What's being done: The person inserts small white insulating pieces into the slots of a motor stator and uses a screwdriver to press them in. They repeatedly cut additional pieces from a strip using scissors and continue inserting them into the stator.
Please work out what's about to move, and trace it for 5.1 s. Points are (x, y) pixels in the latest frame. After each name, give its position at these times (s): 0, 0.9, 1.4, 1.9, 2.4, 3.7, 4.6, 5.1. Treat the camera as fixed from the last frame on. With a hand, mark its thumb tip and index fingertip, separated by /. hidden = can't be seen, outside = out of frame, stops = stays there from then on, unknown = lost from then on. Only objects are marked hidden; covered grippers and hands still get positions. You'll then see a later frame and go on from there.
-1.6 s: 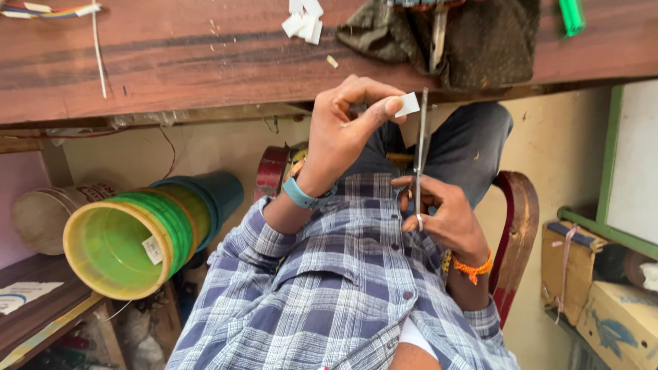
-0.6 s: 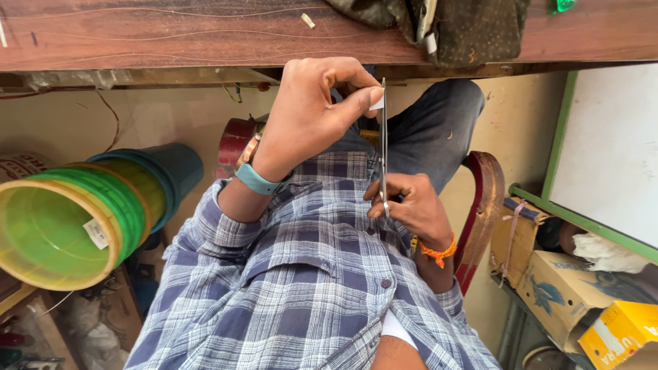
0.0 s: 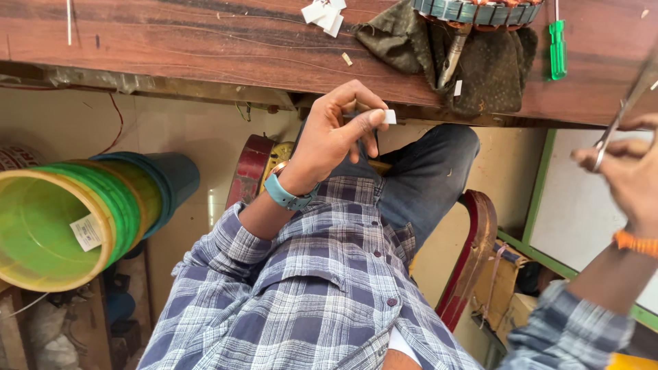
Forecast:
metal scissors: (627, 105) (605, 50) stops
small white insulating piece: (389, 117) (413, 145) (430, 130) (427, 130) hidden (446, 123) (442, 129) (427, 125)
left hand: (381, 113)/(382, 113) (405, 145)/(405, 142) (421, 130)/(419, 131) (418, 136)/(418, 130) (425, 144)/(428, 136) (437, 128)/(446, 121) (432, 134)/(431, 128) (414, 128)/(418, 125)
right hand: (567, 145)/(607, 119) (413, 148)/(418, 137) (434, 137)/(441, 128) (433, 128)/(430, 120) (436, 130)/(429, 122) (448, 123)/(457, 115) (443, 137)/(455, 128) (432, 129)/(433, 118)

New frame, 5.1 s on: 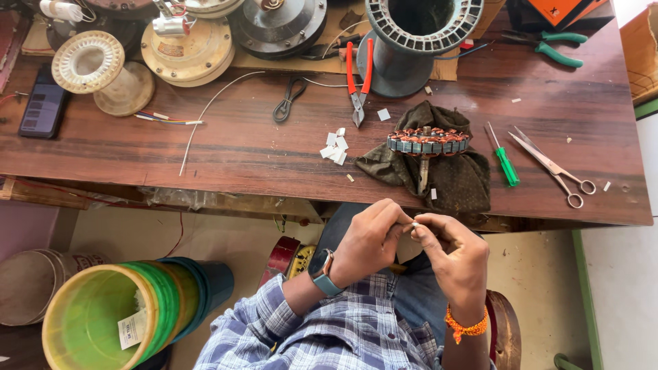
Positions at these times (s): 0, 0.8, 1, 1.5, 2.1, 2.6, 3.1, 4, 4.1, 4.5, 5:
small white insulating piece: (414, 225) (423, 231) (411, 229) (416, 245) (435, 245) (489, 261) (509, 268) (527, 293) (531, 289) (447, 202) (434, 170)
copper-wound motor stator with shaft: (428, 142) (428, 142) (428, 142) (428, 142) (428, 142) (428, 142) (443, 144) (466, 150) (464, 142) (432, 153) (441, 144)
left hand: (403, 227)/(404, 223) (414, 231)/(414, 223) (405, 229)/(405, 221) (408, 255)/(419, 237) (423, 249)/(427, 234) (393, 165)/(392, 133) (420, 169)/(425, 135) (451, 157)/(474, 119) (446, 152)/(454, 102) (422, 167)/(411, 106) (437, 159)/(454, 122)
right hand: (421, 229)/(421, 220) (424, 227)/(429, 222) (413, 230)/(418, 219) (426, 244)/(422, 241) (438, 243)/(433, 241) (491, 256)/(492, 251) (511, 265)/(511, 265) (527, 294)/(531, 291) (530, 290)/(534, 287) (454, 202)/(459, 202) (435, 167)/(443, 168)

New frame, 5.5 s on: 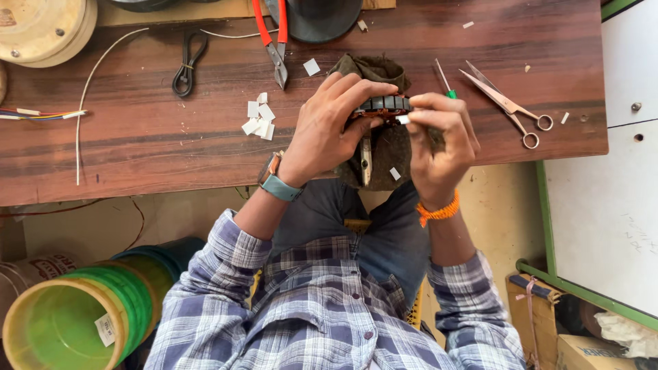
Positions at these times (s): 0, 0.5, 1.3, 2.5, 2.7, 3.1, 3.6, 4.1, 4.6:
small white insulating piece: (403, 119) (386, 113) (402, 118) (411, 116) (412, 114) (410, 110) hidden hidden hidden
copper-wound motor stator with shaft: (374, 106) (371, 103) (382, 111) (398, 108) (401, 106) (408, 103) (403, 92) (405, 84) (407, 81)
left hand: (375, 120)/(391, 86) (373, 120)/(386, 85) (392, 123)/(394, 82) (406, 125)/(390, 102) (407, 123)/(392, 100) (406, 117)/(389, 98) (385, 105)/(382, 90) (390, 96)/(384, 82) (386, 95)/(384, 79)
right hand: (399, 116)/(410, 113) (391, 113)/(397, 107) (408, 120)/(415, 113) (420, 123)/(421, 114) (421, 122)/(422, 114) (424, 120)/(417, 111) (410, 108)/(400, 97) (405, 102)/(395, 90) (413, 104)/(400, 86)

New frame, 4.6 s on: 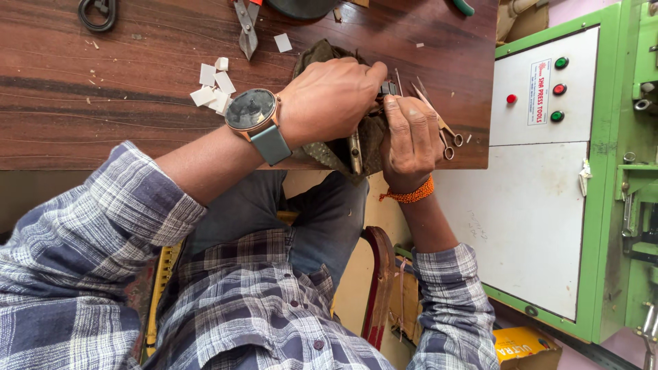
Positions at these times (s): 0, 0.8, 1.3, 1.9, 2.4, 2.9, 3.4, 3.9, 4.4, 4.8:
small white insulating piece: hidden (365, 137) (355, 151) (367, 138) (352, 145) (351, 147) (353, 140) (357, 159) (363, 147) hidden
copper-wound motor stator with shaft: (385, 90) (355, 126) (345, 141) (352, 128) (344, 134) (342, 136) (341, 130) (345, 142) (351, 136) (347, 118)
left hand: (362, 99)/(364, 84) (351, 146)/(361, 111) (347, 154)/(346, 120) (360, 148)/(361, 105) (351, 145)/(339, 112) (348, 144)/(336, 116) (346, 147)/(341, 111) (349, 161)/(344, 129) (352, 155)/(346, 126) (360, 141)/(343, 89)
right hand: (394, 114)/(392, 96) (364, 141)/(382, 111) (357, 150)/(361, 118) (364, 144)/(376, 109) (351, 146)/(362, 113) (350, 146)/(361, 119) (352, 144)/(364, 113) (354, 160)/(361, 129) (362, 150)/(364, 130) (370, 143)/(377, 115)

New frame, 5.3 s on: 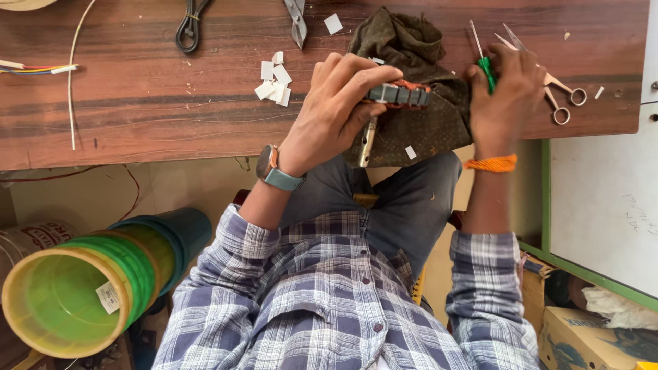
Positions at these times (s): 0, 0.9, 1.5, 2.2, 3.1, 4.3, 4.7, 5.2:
copper-wound motor stator with shaft: (387, 95) (392, 73) (391, 81) (397, 92) (422, 111) (438, 126) (437, 101) (434, 96)
green-handled screwdriver: (484, 64) (433, 118) (417, 112) (474, 92) (468, 154) (476, 145) (467, 122) (482, 121)
left hand: (386, 108)/(397, 73) (387, 87)/(397, 45) (384, 90)/(402, 54) (395, 109)/(422, 49) (409, 128)/(420, 70) (435, 143)/(462, 108) (440, 113)/(455, 75) (436, 113)/(450, 73)
right hand: (480, 64)/(493, 46) (424, 123)/(431, 99) (419, 128)/(415, 99) (478, 86)/(464, 65) (459, 154)/(466, 136) (500, 171)/(494, 142) (481, 141)/(482, 120) (488, 138)/(490, 112)

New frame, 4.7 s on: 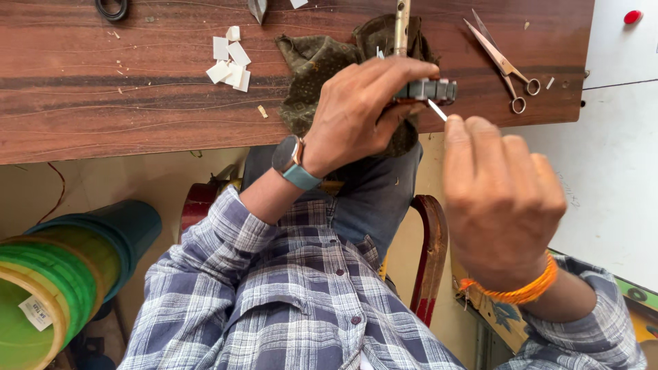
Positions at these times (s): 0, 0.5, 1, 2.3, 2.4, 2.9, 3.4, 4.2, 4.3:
copper-wound motor stator with shaft: (411, 91) (407, 87) (407, 92) (400, 106) (404, 102) (403, 101) (406, 106) (405, 94) (400, 78)
green-handled screwdriver: (444, 117) (454, 113) (460, 120) (444, 107) (462, 90) (448, 116) (440, 125) (454, 122) (470, 123)
left hand: (413, 104)/(431, 66) (409, 104)/(425, 63) (409, 111)/(424, 67) (403, 121)/(428, 87) (404, 121)/(430, 85) (406, 121)/(427, 80) (421, 127)/(431, 90) (423, 112)/(427, 70) (413, 98)/(414, 48)
right hand: (457, 137)/(460, 116) (459, 131)/(463, 106) (464, 133)/(470, 109) (460, 109)/(456, 95) (471, 99)/(473, 83) (459, 127)/(462, 111) (459, 142)/(455, 125) (474, 145)/(472, 127) (477, 139)/(482, 122)

